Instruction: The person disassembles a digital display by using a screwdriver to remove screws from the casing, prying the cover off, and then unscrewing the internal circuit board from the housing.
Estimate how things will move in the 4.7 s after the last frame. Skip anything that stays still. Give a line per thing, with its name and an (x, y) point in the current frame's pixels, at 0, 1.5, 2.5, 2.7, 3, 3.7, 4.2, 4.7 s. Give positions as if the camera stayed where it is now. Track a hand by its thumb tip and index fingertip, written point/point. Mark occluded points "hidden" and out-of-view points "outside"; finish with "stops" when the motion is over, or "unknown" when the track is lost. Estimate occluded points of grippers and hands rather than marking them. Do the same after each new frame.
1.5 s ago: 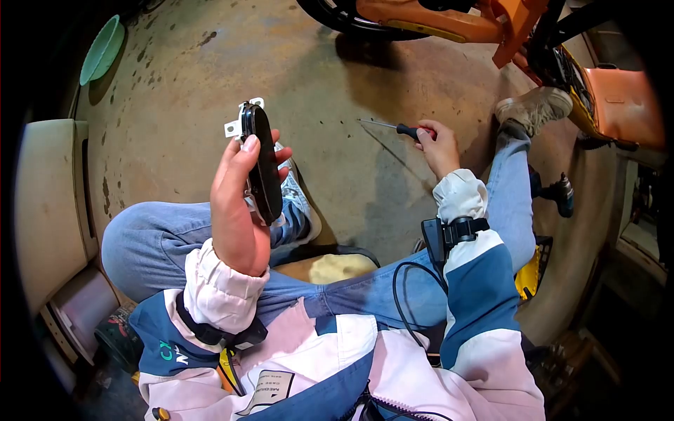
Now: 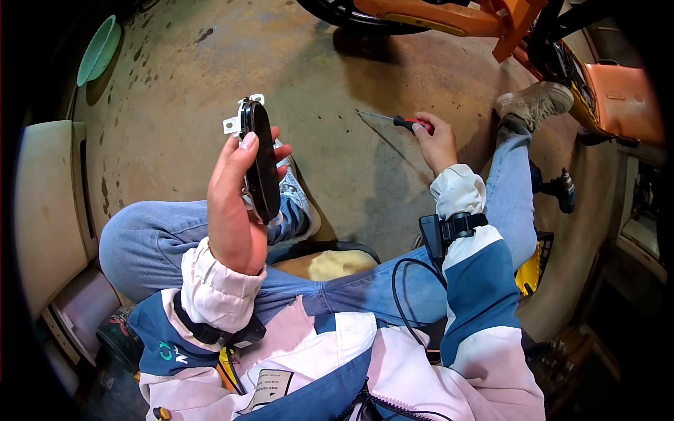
red and black screwdriver: (403, 122) (428, 105) (416, 103) (413, 109) (412, 110) (407, 109) (404, 111) (399, 109)
black oval display cover: hidden (269, 153) (276, 149) (280, 142) (277, 139) (269, 137) (273, 144) (271, 147)
right hand: (414, 123)/(416, 114) (500, 98)/(473, 89) (490, 96)/(464, 88) (487, 97)/(458, 94) (482, 94)/(451, 94) (465, 101)/(455, 92) (453, 105)/(446, 97) (448, 108)/(448, 93)

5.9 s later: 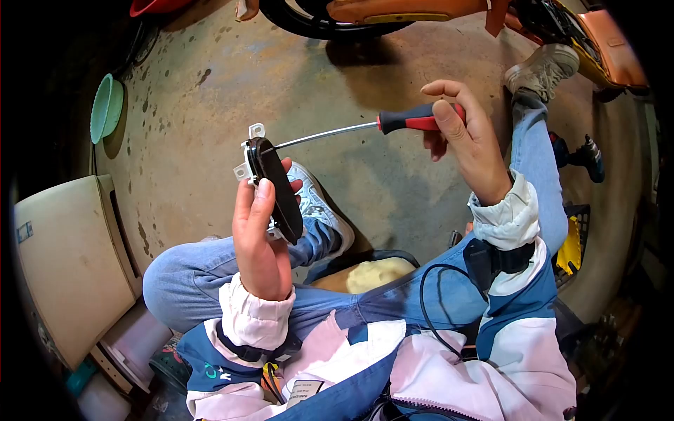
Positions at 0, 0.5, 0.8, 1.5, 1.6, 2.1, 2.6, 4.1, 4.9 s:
red and black screwdriver: (386, 122) (390, 122) (391, 117) (414, 124) (414, 126) (407, 124) stops
digital display unit with white housing: (265, 187) (266, 188) (267, 187) (248, 202) (246, 204) (243, 198) stops
black oval display cover: (278, 189) (277, 190) (278, 189) (263, 199) (261, 201) (258, 195) stops
left hand: (263, 181)/(271, 158) (259, 181)/(270, 157) (261, 183)/(269, 157) (291, 224)/(214, 173) (291, 223)/(210, 177) (286, 221)/(210, 173) (285, 222)/(211, 171) (284, 221)/(214, 167) (286, 220)/(215, 167)
right hand: (430, 111)/(429, 95) (437, 110)/(434, 89) (452, 109)/(439, 78) (486, 110)/(452, 70) (489, 115)/(455, 68) (483, 108)/(453, 71) (473, 104)/(446, 77) (461, 114)/(443, 87) (464, 100)/(439, 85)

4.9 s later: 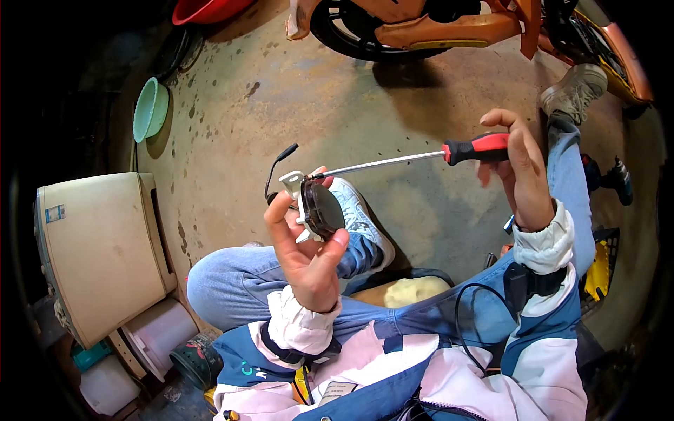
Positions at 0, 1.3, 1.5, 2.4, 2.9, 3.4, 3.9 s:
red and black screwdriver: (452, 153) (465, 142) (459, 132) (455, 151) (449, 148) (455, 132) (462, 147)
digital display unit with white housing: (310, 208) (312, 205) (312, 207) (318, 209) (320, 209) (322, 207) (324, 202)
small dark screw: (318, 176) (336, 148) (377, 130) (419, 150) (419, 156) hidden hidden
left hand: (344, 235)/(284, 182) (322, 221)/(304, 172) (312, 212)/(311, 176) (318, 215)/(316, 178) (320, 214)/(318, 178) (297, 200)/(323, 172) (291, 195)/(330, 168)
right hand: (505, 135)/(484, 117) (518, 147)/(510, 123) (493, 131)/(488, 117) (466, 140)/(461, 139) (463, 137)/(458, 135) (496, 109)/(481, 110) (532, 115)/(502, 114)

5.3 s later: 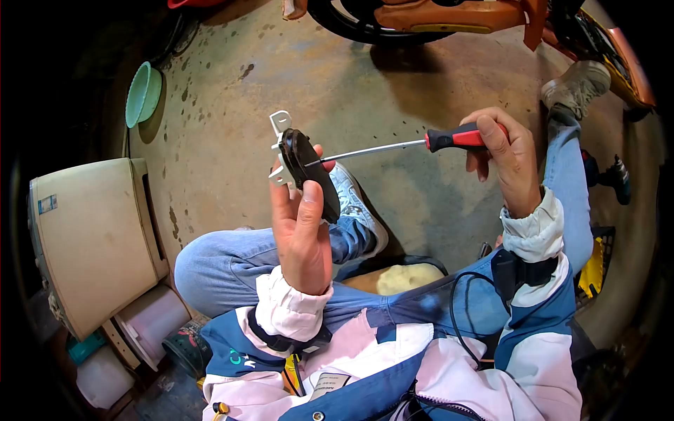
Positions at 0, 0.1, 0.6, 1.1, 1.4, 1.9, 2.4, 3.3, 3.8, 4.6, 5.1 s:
left hand: (302, 181)/(297, 148) (300, 181)/(297, 147) (288, 177)/(294, 148) (285, 173)/(303, 150) (288, 170)/(306, 150) (291, 167)/(306, 151) unknown
right hand: (484, 115)/(466, 126) (482, 115)/(465, 123) (475, 132)/(469, 113) (478, 138)/(475, 108) (470, 131)/(467, 117) (465, 143)/(466, 116) (466, 139)/(465, 108) (471, 141)/(467, 110) (472, 145)/(466, 108) (482, 141)/(469, 106) (480, 135)/(471, 105)

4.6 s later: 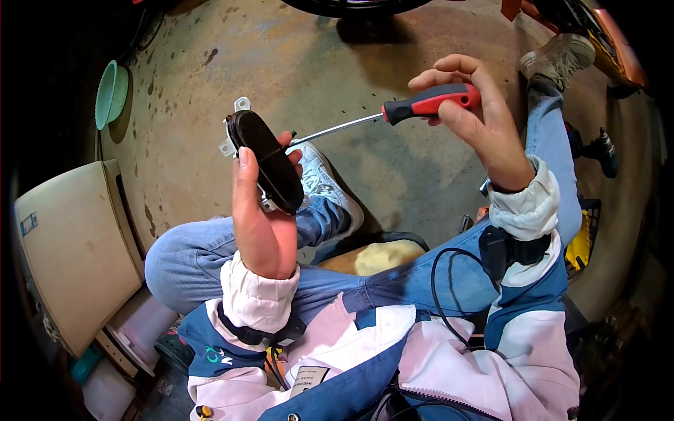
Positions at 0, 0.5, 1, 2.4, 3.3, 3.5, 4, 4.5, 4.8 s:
red and black screwdriver: (391, 112) (390, 110) (390, 112) (428, 85) (415, 109) (414, 100) (456, 116) (373, 179) (383, 168)
digital display unit with white housing: (260, 161) (260, 160) (260, 161) (255, 165) (261, 166) (260, 166) (271, 165) (294, 164) (286, 161)
black oval display cover: (269, 162) (268, 162) (268, 162) (263, 166) (268, 167) (266, 167) (276, 167) (320, 152) (336, 146)
left hand: (237, 150)/(260, 130) (237, 149)/(258, 129) (236, 152)/(261, 130) (228, 153)/(259, 131) (233, 152)/(265, 132) (231, 154)/(266, 132) (237, 156)/(281, 125) (326, 176)/(306, 137) (320, 172)/(300, 140)
right hand: (454, 99)/(438, 65) (452, 94)/(440, 63) (447, 99)/(440, 69) (446, 87)/(442, 75) (427, 113)/(424, 100) (429, 101)/(427, 89) (475, 64)/(463, 65) (338, 205)/(348, 150) (353, 177)/(358, 146)

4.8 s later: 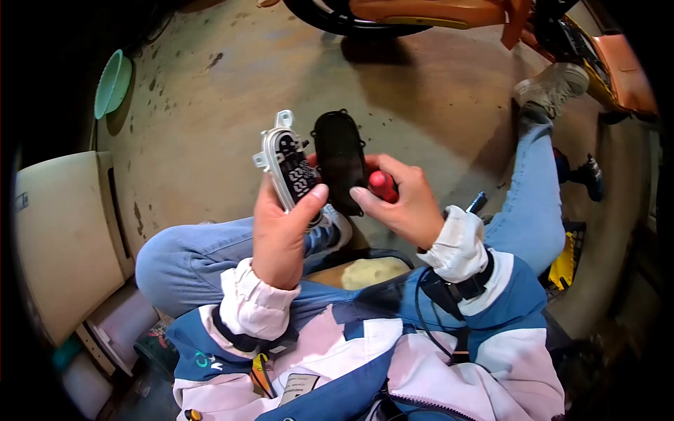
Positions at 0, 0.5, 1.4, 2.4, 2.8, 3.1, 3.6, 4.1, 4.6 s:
red and black screwdriver: (381, 186) (431, 130) (415, 113) (473, 308) (453, 167) (470, 138) (438, 142) (430, 142) (419, 143)
digital display unit with white housing: (292, 173) (285, 178) (280, 181) (281, 185) (286, 181) (282, 176) (294, 176) (288, 168) (282, 168)
black oval display cover: (340, 162) (416, 125) stops
left hand: (324, 186)/(305, 153) (306, 177)/(293, 151) (284, 170)/(296, 155) (270, 173)/(301, 160) (288, 175)/(287, 145) (302, 181)/(293, 147) (315, 185)/(308, 148) (313, 183)/(292, 143) (305, 183)/(284, 144)
right hand: (353, 192)/(359, 164) (420, 133)/(424, 124) (398, 80)/(391, 67) (392, 359)/(403, 284) (494, 124)/(471, 126) (531, 117)/(507, 114) (513, 130)/(485, 117) (506, 121)/(467, 124) (474, 123)/(451, 127)

